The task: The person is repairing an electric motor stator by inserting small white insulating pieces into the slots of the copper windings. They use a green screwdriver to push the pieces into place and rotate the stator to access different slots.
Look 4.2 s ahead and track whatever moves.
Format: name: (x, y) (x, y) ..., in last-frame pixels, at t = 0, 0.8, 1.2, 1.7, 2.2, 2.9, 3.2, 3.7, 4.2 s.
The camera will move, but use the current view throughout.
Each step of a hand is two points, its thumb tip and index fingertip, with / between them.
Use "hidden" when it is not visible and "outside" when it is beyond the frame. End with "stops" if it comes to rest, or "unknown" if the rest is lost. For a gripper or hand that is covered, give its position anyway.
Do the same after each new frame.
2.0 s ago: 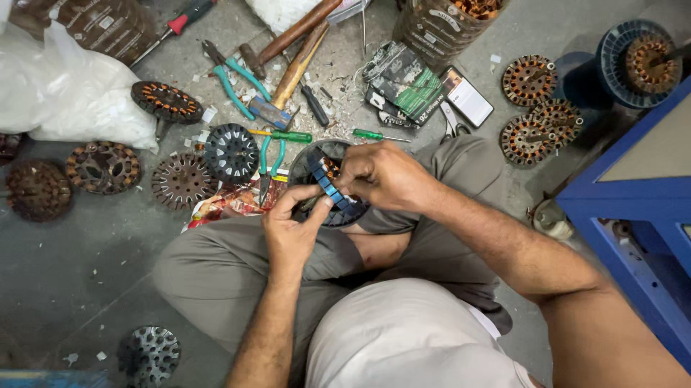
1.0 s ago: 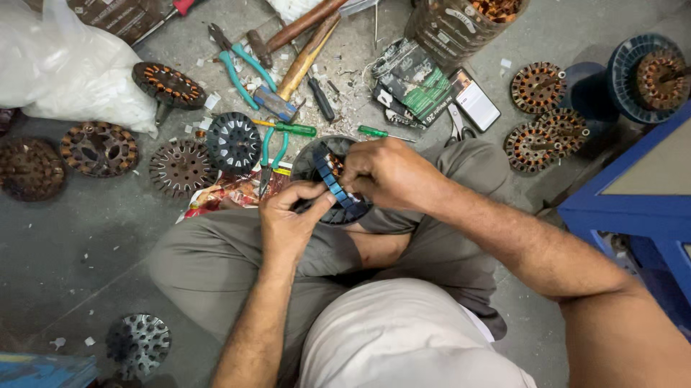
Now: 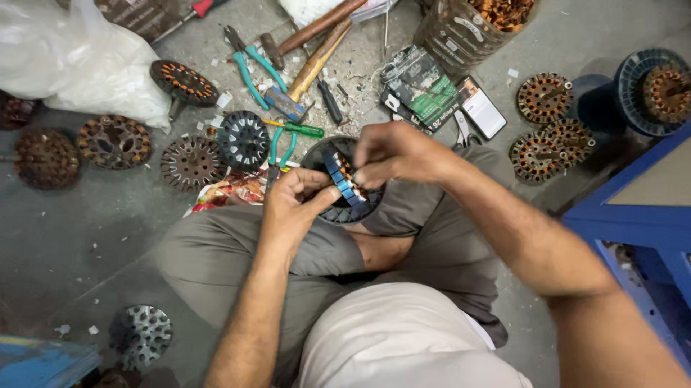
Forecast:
small green-handled screwdriver: hidden (384, 128) (438, 143) (400, 199) (395, 187) (417, 192) (412, 207) (392, 177) (379, 139)
left hand: (335, 191)/(326, 180) (371, 210)/(330, 137) (354, 203)/(337, 148) (347, 200)/(339, 156) (346, 198)/(339, 156) (346, 196)/(339, 154) (345, 196)/(339, 155) (346, 197)/(340, 155) (366, 211)/(323, 182)
right hand: (360, 176)/(363, 166) (393, 142)/(395, 128) (419, 150)/(427, 138) (376, 200)/(391, 187) (372, 191)/(379, 181) (381, 193)/(402, 187) (376, 197)/(394, 200) (373, 185)/(381, 177) (362, 166)/(364, 128)

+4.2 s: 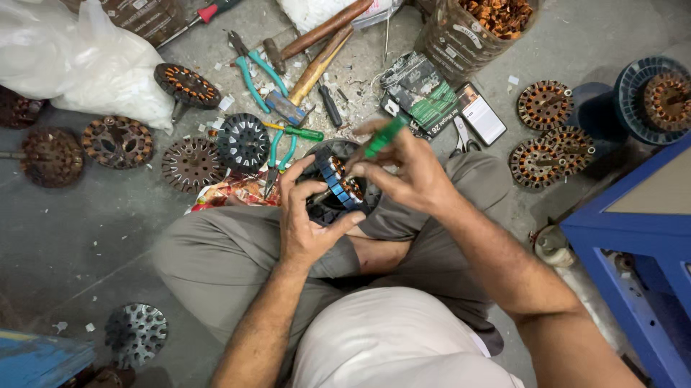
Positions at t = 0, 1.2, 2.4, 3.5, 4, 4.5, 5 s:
small green-handled screwdriver: (376, 144) (331, 126) (367, 164) (398, 142) stops
left hand: (362, 214)/(320, 184) (358, 213)/(336, 190) (354, 209)/(332, 188) (367, 219)/(323, 152) (327, 213)/(320, 201) (367, 240)/(364, 225) (367, 241)/(363, 228)
right hand: (359, 169)/(362, 133) (333, 164)/(308, 128) (351, 185)/(353, 166) (401, 157)/(402, 158) (407, 164)/(404, 159) (384, 241)/(379, 226) (383, 238)/(378, 225)

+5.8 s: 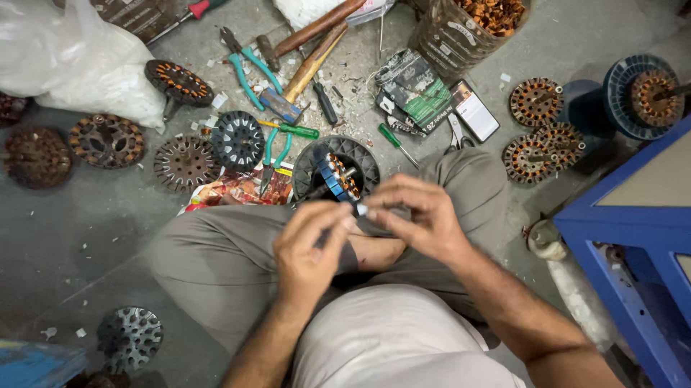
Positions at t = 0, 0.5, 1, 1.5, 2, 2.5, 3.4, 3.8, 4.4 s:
small white insulating piece: (362, 209) (345, 191) hidden hidden hidden hidden hidden hidden hidden
left hand: (346, 221)/(344, 209) (324, 194)/(324, 155) (326, 191)/(325, 156) (327, 193)/(324, 156) (331, 199)/(326, 156) (337, 200)/(328, 156) (332, 202)/(327, 156) (332, 202)/(326, 156) (332, 201)/(322, 189)
right hand: (375, 217)/(367, 203) (356, 197)/(343, 183) (355, 195)/(343, 183) (352, 189)/(346, 184) (354, 188)/(346, 182) (357, 196)/(343, 184) (355, 197)/(344, 186) (350, 195)/(345, 186) (349, 195)/(343, 188)

